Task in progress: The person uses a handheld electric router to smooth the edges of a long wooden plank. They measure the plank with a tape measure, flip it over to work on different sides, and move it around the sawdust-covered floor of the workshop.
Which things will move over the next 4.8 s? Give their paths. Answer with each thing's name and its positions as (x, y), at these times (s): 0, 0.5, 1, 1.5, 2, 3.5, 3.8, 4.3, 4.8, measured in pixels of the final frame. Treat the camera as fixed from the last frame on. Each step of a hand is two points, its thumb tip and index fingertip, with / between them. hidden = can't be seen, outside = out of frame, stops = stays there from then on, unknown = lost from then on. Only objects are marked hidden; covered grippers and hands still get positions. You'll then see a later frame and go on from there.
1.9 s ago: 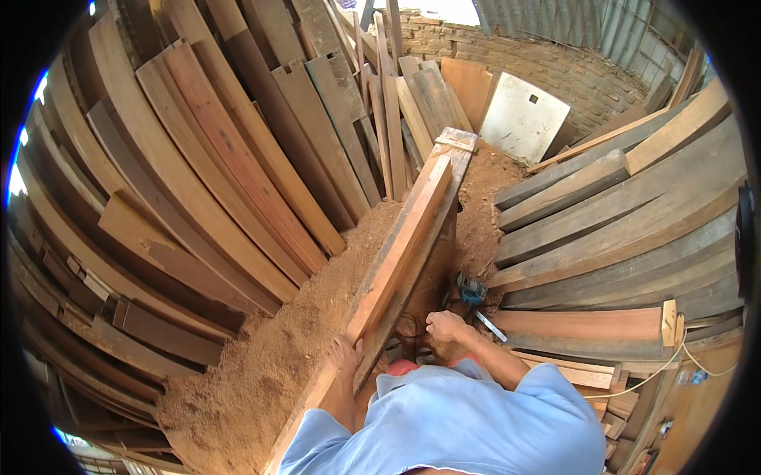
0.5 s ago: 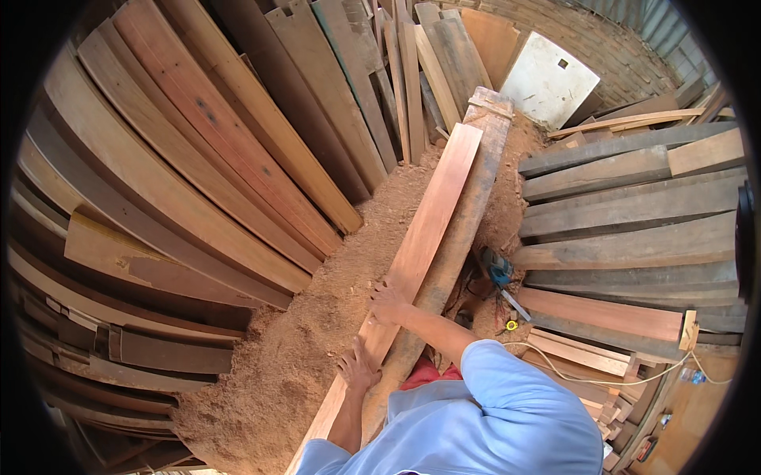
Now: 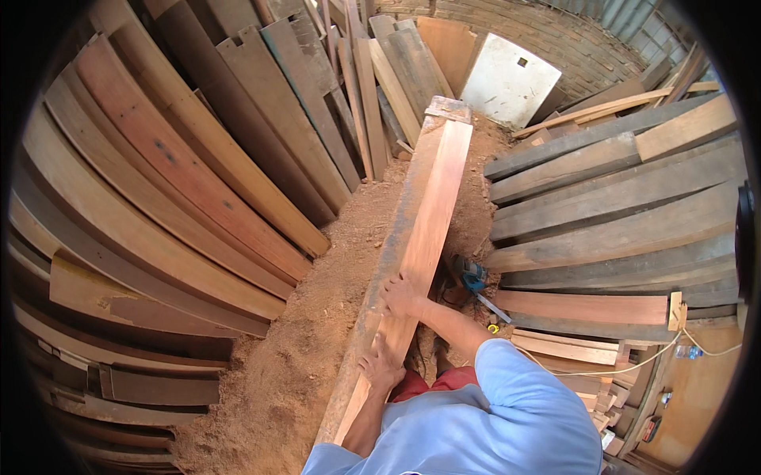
long pinkish wooden plank: (416, 271) (410, 266) (409, 238) (409, 226) (413, 240) (419, 238) stops
teal electric router: (470, 274) (470, 274) (470, 274) (472, 269) (481, 273) (460, 367) (471, 385) (471, 397) (475, 414)
left hand: (402, 369)/(376, 335) (416, 324)/(389, 297) (430, 279)/(420, 248) (438, 283)/(424, 249) (435, 283)/(423, 248) (463, 373)/(465, 359) (472, 387)/(477, 368) (468, 420)/(481, 392) (464, 440)/(483, 411)
right hand: (387, 314)/(387, 296) (456, 296)/(459, 290) (479, 305)/(484, 303) (462, 299)/(465, 292) (477, 292)/(480, 293) (529, 421)/(542, 399) (521, 412)/(528, 399) (513, 418)/(522, 403) (510, 439)/(519, 403)

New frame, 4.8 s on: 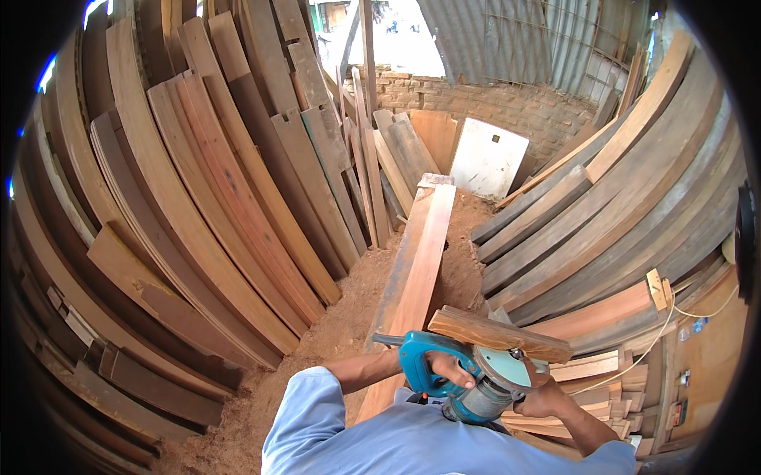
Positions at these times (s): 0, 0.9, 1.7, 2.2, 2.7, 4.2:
long pinkish wooden plank: (415, 291) (415, 291) (415, 291) (415, 291) (417, 268) (428, 267)
teal electric router: (473, 374) (443, 352) (493, 308) (484, 297) (501, 212) (460, 204)
left hand: (467, 391)/(480, 373) (434, 343)/(442, 345) (480, 304)/(483, 309) (482, 338)/(484, 346) (419, 263)/(402, 263) (427, 266)/(412, 266)
right hand: (514, 404)/(511, 363) (498, 390)/(494, 384) (492, 316)/(490, 315) (486, 298)/(486, 299) (512, 227)/(512, 220) (452, 226)/(457, 221)

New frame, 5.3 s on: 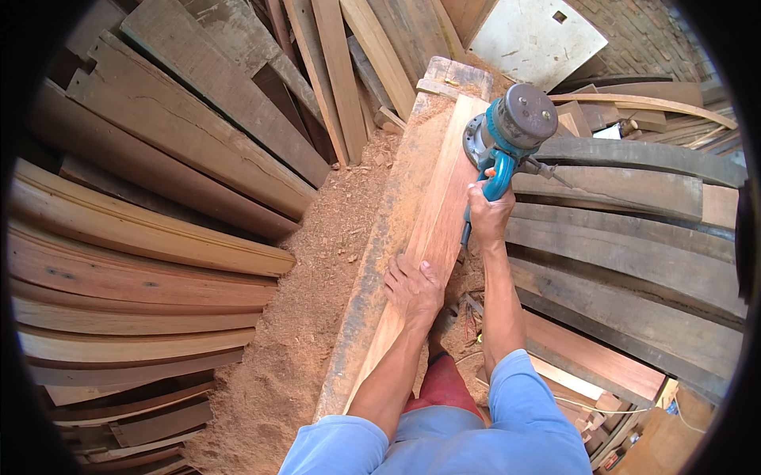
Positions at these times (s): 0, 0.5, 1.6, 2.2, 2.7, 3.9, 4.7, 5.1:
teal electric router: (507, 137) (509, 124) (513, 108) (515, 96) (504, 156) (509, 117) (515, 95) (494, 172)
right hand: (475, 186)/(487, 171) (477, 173)/(490, 159) (486, 149)/(497, 136) (489, 134)/(501, 121) (469, 210)/(484, 197) (477, 163)/(489, 149) (489, 132)/(500, 119) (458, 229)/(471, 215)

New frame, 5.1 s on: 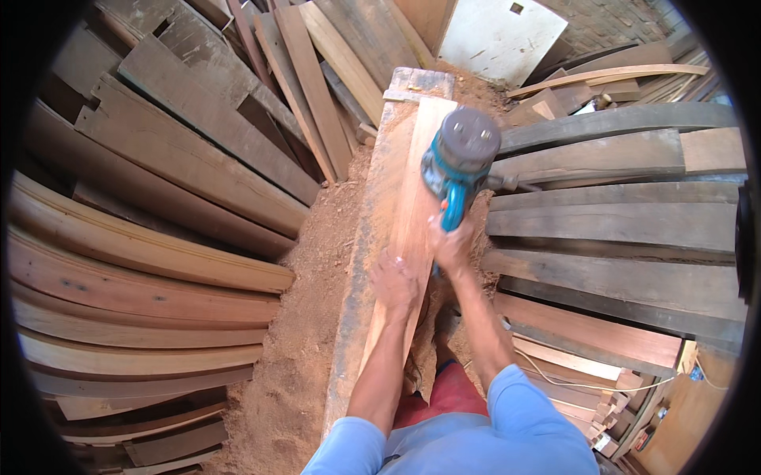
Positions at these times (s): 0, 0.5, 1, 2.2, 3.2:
teal electric router: (459, 160) (457, 188) (460, 161) (466, 126) (468, 91)
left hand: (398, 262)/(383, 250) (396, 285)/(382, 278) stops
right hand: (434, 219)/(445, 204) (423, 247)/(434, 231) (431, 218)/(441, 205) (441, 181)/(451, 167) (450, 134)/(458, 120)

